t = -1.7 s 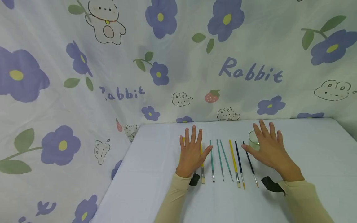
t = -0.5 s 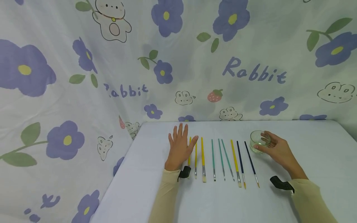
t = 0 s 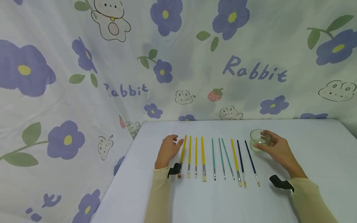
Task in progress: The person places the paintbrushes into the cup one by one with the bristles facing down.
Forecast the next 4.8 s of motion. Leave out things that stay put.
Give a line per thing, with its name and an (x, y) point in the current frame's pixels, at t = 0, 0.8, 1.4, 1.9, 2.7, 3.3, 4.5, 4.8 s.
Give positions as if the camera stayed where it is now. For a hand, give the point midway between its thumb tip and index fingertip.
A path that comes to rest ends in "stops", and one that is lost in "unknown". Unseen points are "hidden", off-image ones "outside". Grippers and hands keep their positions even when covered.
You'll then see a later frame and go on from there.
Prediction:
yellow paintbrush with reddish bristles: (182, 156) (182, 156) (182, 154) (183, 150) (204, 138) (215, 125) (242, 120) (245, 123)
left hand: (174, 139) (177, 152) (177, 150) (176, 144) (195, 134) (207, 122) (236, 117) (240, 120)

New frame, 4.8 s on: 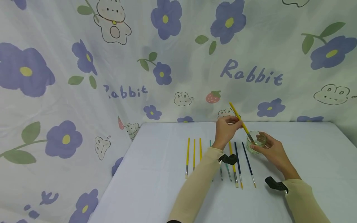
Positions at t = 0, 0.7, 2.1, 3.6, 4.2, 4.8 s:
left hand: (237, 121) (241, 126) (197, 128) (182, 151) stops

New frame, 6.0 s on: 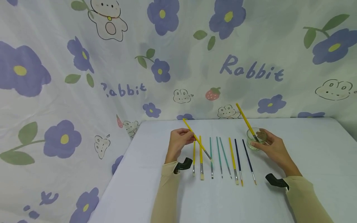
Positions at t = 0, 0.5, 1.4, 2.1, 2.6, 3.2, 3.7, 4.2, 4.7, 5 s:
medium yellow paintbrush: (198, 140) (204, 136) (221, 124) (229, 120) (234, 120) (237, 122) (240, 123) (242, 126) (245, 128) (247, 125)
left hand: (187, 133) (193, 130) (209, 119) (219, 115) (224, 115) (229, 117) (232, 119) (235, 121) (235, 122) (229, 121)

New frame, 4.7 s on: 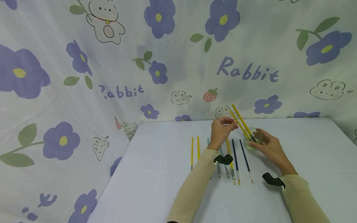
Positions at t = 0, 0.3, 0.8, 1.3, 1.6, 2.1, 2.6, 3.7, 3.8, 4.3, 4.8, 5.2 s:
thin yellow paintbrush: (192, 157) (192, 157) (192, 157) (192, 157) (192, 157) (192, 157) (192, 150) (194, 154) (195, 153) (198, 147) (205, 140) (210, 133)
left hand: (232, 122) (226, 121) (202, 125) (190, 133) (188, 136) (187, 144) (186, 148) (187, 147) (188, 146) (192, 141) (196, 134) (199, 127)

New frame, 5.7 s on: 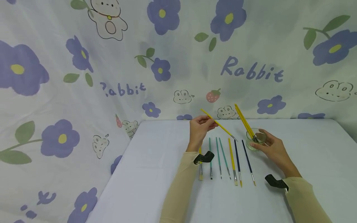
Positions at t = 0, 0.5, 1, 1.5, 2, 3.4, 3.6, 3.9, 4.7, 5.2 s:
thin yellow paintbrush: (219, 125) (228, 122) (236, 121) (240, 124) (243, 126) (246, 127) stops
left hand: (208, 119) (217, 116) (225, 115) (232, 119) (235, 121) (215, 125) (207, 127) (198, 134) (194, 143) (195, 148)

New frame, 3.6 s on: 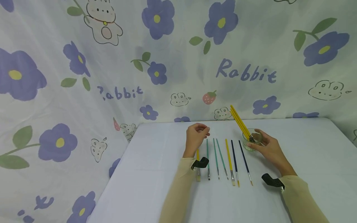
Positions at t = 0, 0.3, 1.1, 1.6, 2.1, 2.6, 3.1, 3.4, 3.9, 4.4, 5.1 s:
wide flat yellow paintbrush: (198, 158) (198, 158) (198, 158) (198, 158) (193, 158) (190, 163) (191, 155) (193, 153) (192, 150) (201, 142) (210, 129)
left hand: (203, 128) (195, 135) (192, 144) (192, 149) (191, 151) (191, 150) (193, 146) (195, 142) (197, 137) (200, 130) (206, 121)

